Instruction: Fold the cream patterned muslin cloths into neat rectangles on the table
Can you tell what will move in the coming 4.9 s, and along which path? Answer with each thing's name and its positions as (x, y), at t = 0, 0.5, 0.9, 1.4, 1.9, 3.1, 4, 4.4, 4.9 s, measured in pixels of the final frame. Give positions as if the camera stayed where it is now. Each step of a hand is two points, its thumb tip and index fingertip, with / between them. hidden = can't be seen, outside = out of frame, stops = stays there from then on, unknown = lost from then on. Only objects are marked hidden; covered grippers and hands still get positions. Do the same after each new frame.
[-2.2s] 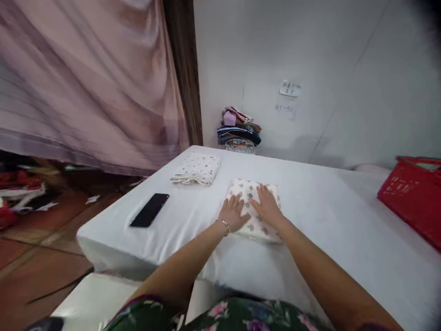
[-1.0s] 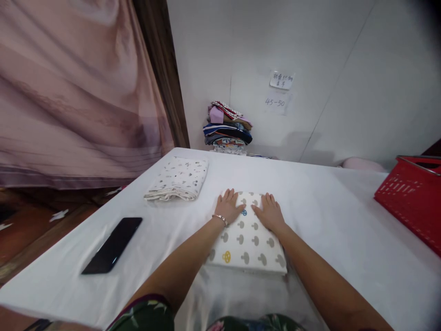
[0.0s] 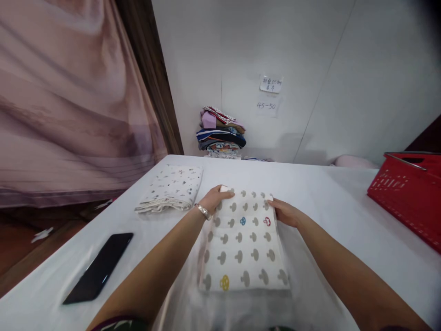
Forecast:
cream mushroom-print muslin cloth: (245, 239) (247, 240) (245, 238) (248, 239) (248, 240) (248, 219) stops
left hand: (236, 195)/(231, 190) (228, 196)/(223, 188) (227, 197)/(225, 190) (262, 197)/(264, 193) (264, 198)/(264, 196) (227, 193)/(218, 192) unknown
right hand: (267, 201)/(262, 199) (278, 204)/(281, 185) (269, 202)/(275, 185) (266, 203)/(273, 185) (271, 198)/(271, 187) (263, 190)/(271, 183) (251, 213)/(261, 200) (261, 211)/(266, 201) (269, 211)/(280, 206)

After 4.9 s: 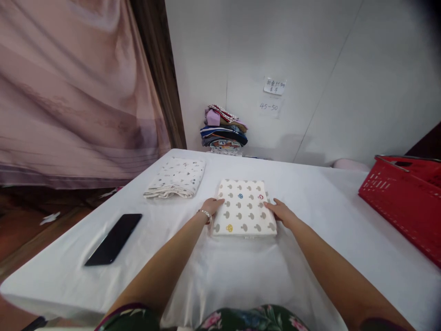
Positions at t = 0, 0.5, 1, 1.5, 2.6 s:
cream mushroom-print muslin cloth: (244, 207) (248, 209) (256, 215) (264, 212) (278, 215)
left hand: (224, 200)/(221, 204) (228, 201)/(223, 203) (253, 211)/(248, 210) (266, 224)/(258, 221) (245, 222)/(244, 218)
right hand: (264, 201)/(275, 199) (266, 201)/(274, 190) (264, 209)/(252, 197) (262, 239)/(259, 210) (291, 220)/(282, 195)

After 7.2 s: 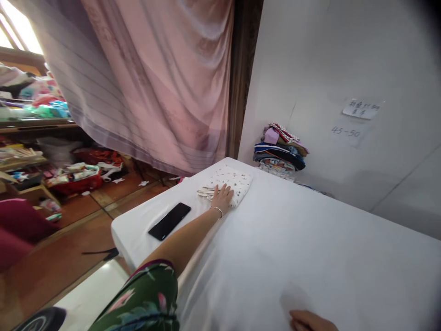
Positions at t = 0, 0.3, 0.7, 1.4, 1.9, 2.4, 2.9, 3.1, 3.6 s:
cream muslin cloth with small leaf print: (227, 187) (238, 192) (298, 291) (312, 295) (301, 299) (331, 313) (337, 325) (348, 325) (329, 273)
left hand: (227, 201)/(233, 193) (255, 200)/(255, 194) outside (276, 269)/(272, 264) (260, 259)/(256, 254) (242, 236)/(241, 233) (245, 225)/(244, 220) (259, 201)/(257, 197) unknown

